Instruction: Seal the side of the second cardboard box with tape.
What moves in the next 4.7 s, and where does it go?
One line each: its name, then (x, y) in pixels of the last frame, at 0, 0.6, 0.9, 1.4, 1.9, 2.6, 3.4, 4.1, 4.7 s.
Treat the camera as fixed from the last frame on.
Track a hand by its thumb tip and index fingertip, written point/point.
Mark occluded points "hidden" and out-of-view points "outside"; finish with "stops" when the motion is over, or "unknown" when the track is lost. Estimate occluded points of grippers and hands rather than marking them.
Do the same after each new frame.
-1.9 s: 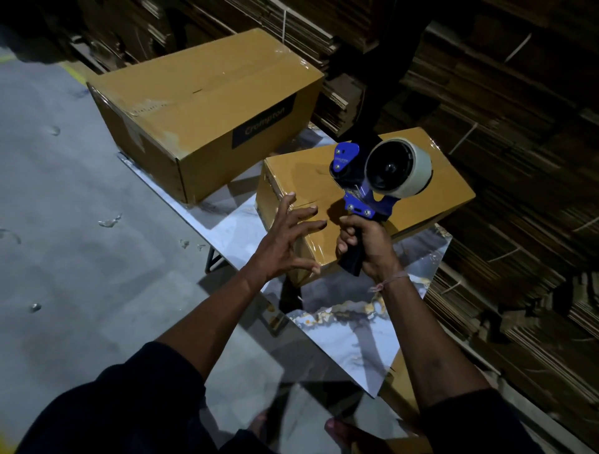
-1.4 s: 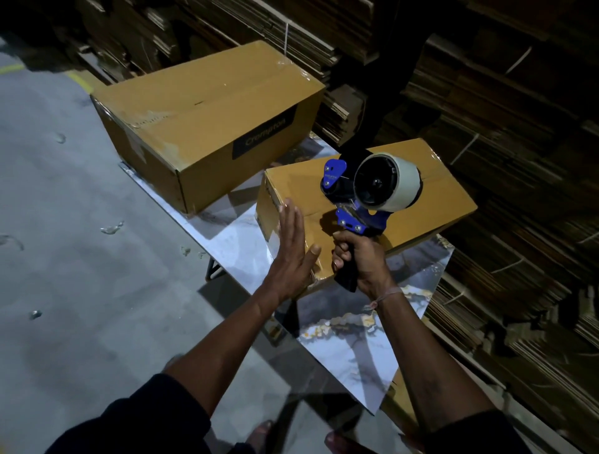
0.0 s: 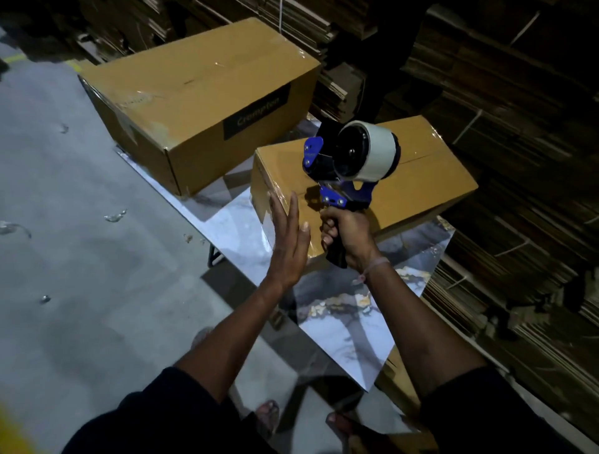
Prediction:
blue tape dispenser gun: (346, 173) (344, 171) (347, 174) (353, 175) (353, 175) (415, 201) (378, 296) (374, 284) (364, 279)
taped brown cardboard box: (363, 189) (363, 189) (363, 189) (363, 189) (363, 189) (363, 189) (363, 189) (363, 189) (349, 179)
left hand: (307, 223)/(295, 195) (316, 250)/(314, 218) (316, 255)/(311, 220) (314, 271)/(311, 220) (307, 249)/(307, 221) (345, 253)/(344, 221) (349, 245)/(355, 211) (355, 223)/(370, 200) (346, 165)/(361, 152)
right hand: (320, 215)/(334, 226) (321, 215)/(333, 225) (321, 214)/(333, 224) (324, 214)/(336, 225) (324, 214)/(333, 224) (370, 222)/(377, 243) (348, 304)/(353, 321) (371, 285)/(375, 303) (364, 190)/(384, 186)

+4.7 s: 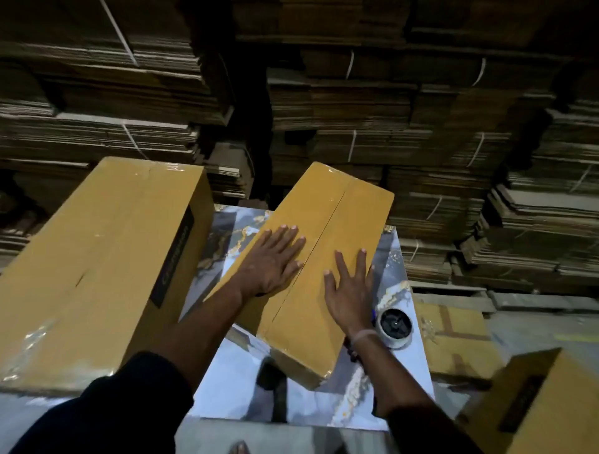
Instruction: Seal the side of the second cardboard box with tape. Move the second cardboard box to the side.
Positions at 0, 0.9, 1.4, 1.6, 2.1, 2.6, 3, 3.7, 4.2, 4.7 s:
taped brown cardboard box: (307, 267) (300, 268) (286, 235) (262, 219) (106, 186) (51, 204) (53, 208) (104, 207) stops
brown cardboard box with scuffed flaps: (543, 407) (543, 407) (543, 407) (543, 407) (543, 407) (543, 407) (543, 407) (543, 407) (543, 407) outside
left hand: (299, 260)/(301, 235) (233, 282)/(241, 272) (213, 275)/(222, 257) (168, 253)/(186, 209) outside outside outside (372, 307)/(371, 265) (585, 438)/(561, 392) (575, 453)/(559, 417)
right hand: (328, 271)/(339, 252) (325, 308)/(349, 288) (331, 265)/(350, 236) (320, 242)/(332, 207) (172, 186)/(184, 151) (110, 199)/(122, 164) (119, 203)/(124, 179) (398, 296)/(408, 277) outside outside

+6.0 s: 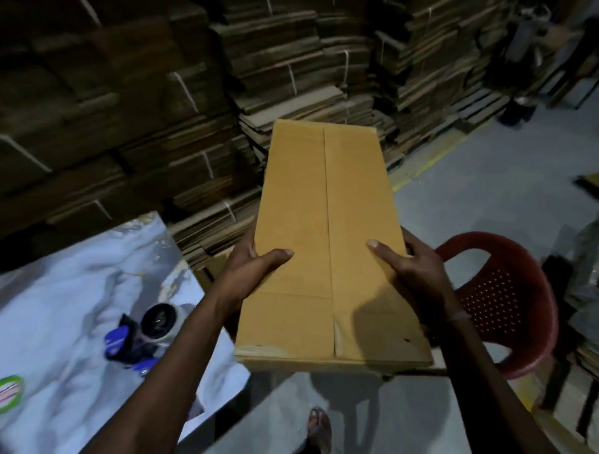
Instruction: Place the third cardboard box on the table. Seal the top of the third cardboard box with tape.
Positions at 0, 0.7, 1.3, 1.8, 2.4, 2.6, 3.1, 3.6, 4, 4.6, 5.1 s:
blue tape dispenser gun: (147, 342) (147, 342) (147, 342) (156, 338) (186, 327) (180, 326) (156, 249) (108, 208) (57, 183) outside outside
brown cardboard box with scuffed flaps: (330, 243) outside outside outside outside outside outside outside (10, 337) outside outside
left hand: (288, 253)/(275, 216) outside outside outside outside outside outside (12, 400)/outside outside outside outside
right hand: (375, 239)/(381, 226) outside/(10, 234) outside (111, 369)/(110, 385) (151, 391)/(159, 393) (138, 392)/(137, 398) (92, 309)/(91, 322) (51, 256)/(51, 266) (0, 224)/outside outside outside

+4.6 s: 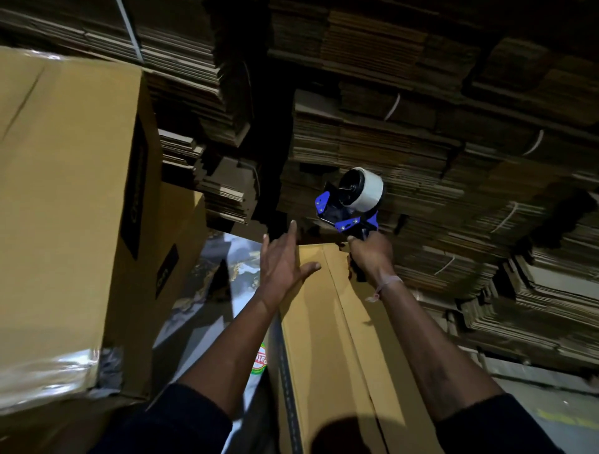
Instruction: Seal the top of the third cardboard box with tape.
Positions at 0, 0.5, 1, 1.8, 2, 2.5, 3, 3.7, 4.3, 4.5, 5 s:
blue tape dispenser gun: (351, 208) (341, 217) (342, 224) (342, 221) (340, 221) (339, 239) (355, 269) (347, 275) (355, 299) (356, 291) (366, 316)
brown cardboard box with scuffed flaps: (348, 348) (348, 348) (348, 348) (337, 350) (340, 349) (341, 356) (353, 357) (356, 366) (360, 367) (355, 360) (358, 373)
left hand: (320, 263)/(290, 222) (319, 260)/(297, 209) (318, 256)/(298, 213) (309, 259)/(290, 209) (313, 257)/(296, 212) (304, 247)/(314, 229) (303, 248)/(312, 237) (317, 242)/(320, 245) (324, 244)/(321, 242) (323, 239)/(320, 237) (323, 239)/(323, 238)
right hand: (351, 236)/(353, 245) (346, 248)/(352, 248) (346, 260)/(353, 258) (342, 254)/(346, 255) (343, 254)/(346, 255) (340, 273)/(345, 270) (356, 307)/(358, 298) (349, 308)/(348, 308) (357, 335)/(356, 330) (353, 326)/(353, 324) (363, 351)/(363, 349)

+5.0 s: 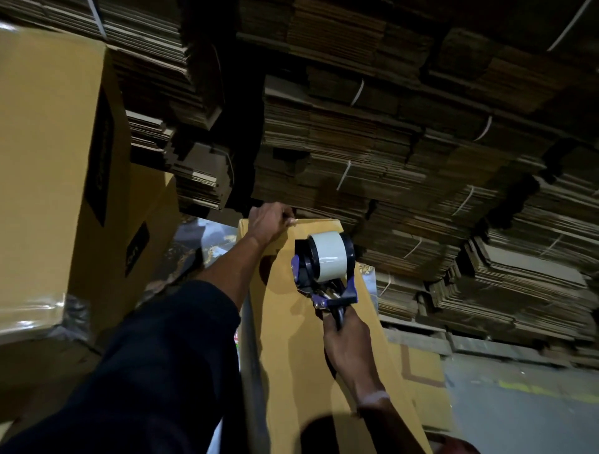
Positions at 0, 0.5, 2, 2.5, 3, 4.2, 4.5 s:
blue tape dispenser gun: (327, 274) (330, 293) (346, 353) (346, 353) (353, 379) (359, 402) (345, 355)
brown cardboard box with scuffed flaps: (323, 332) (324, 350) (326, 357) (327, 365) (330, 380) (328, 379) (316, 347)
left hand: (293, 217)/(293, 217) (294, 262)/(305, 241) (299, 270)/(310, 256) (302, 327)/(315, 315) (308, 326)/(326, 305) (306, 354)/(319, 340) (297, 320)/(307, 307)
right hand: (329, 314)/(329, 314) (331, 336)/(334, 335) (349, 405)/(355, 395) (350, 405)/(352, 399) (359, 438)/(361, 428) outside (355, 426)/(355, 421)

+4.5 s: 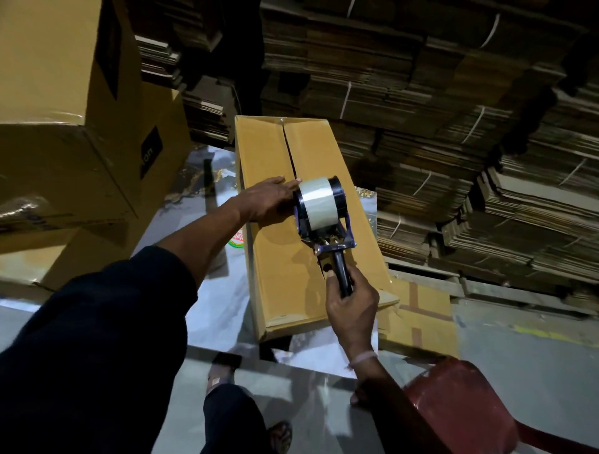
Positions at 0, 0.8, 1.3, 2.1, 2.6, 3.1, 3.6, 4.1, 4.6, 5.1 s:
blue tape dispenser gun: (324, 220) (318, 199) (336, 241) (338, 241) (356, 294) (367, 345) (352, 331) (364, 357) (344, 342) (332, 292)
brown cardboard box with scuffed flaps: (303, 223) (300, 209) (301, 210) (301, 211) (302, 213) (304, 214) (304, 215) (307, 219) (303, 218) (293, 195)
left hand: (290, 209)/(299, 200) (285, 199)/(296, 187) (292, 193)/(306, 184) (298, 235)/(307, 232) (303, 229)/(322, 220) (301, 230)/(322, 220) (317, 290)/(336, 268) (308, 305)/(338, 276) (306, 302)/(338, 275) (290, 276)/(330, 242)
right hand: (331, 274)/(332, 272) (320, 237)/(326, 246) (339, 289)/(339, 287) (342, 294)/(340, 294) (356, 354)/(360, 360) (369, 422)/(366, 417) (350, 391)/(355, 405) (360, 417)/(349, 414) (342, 383)/(348, 401) (325, 329)/(333, 344)

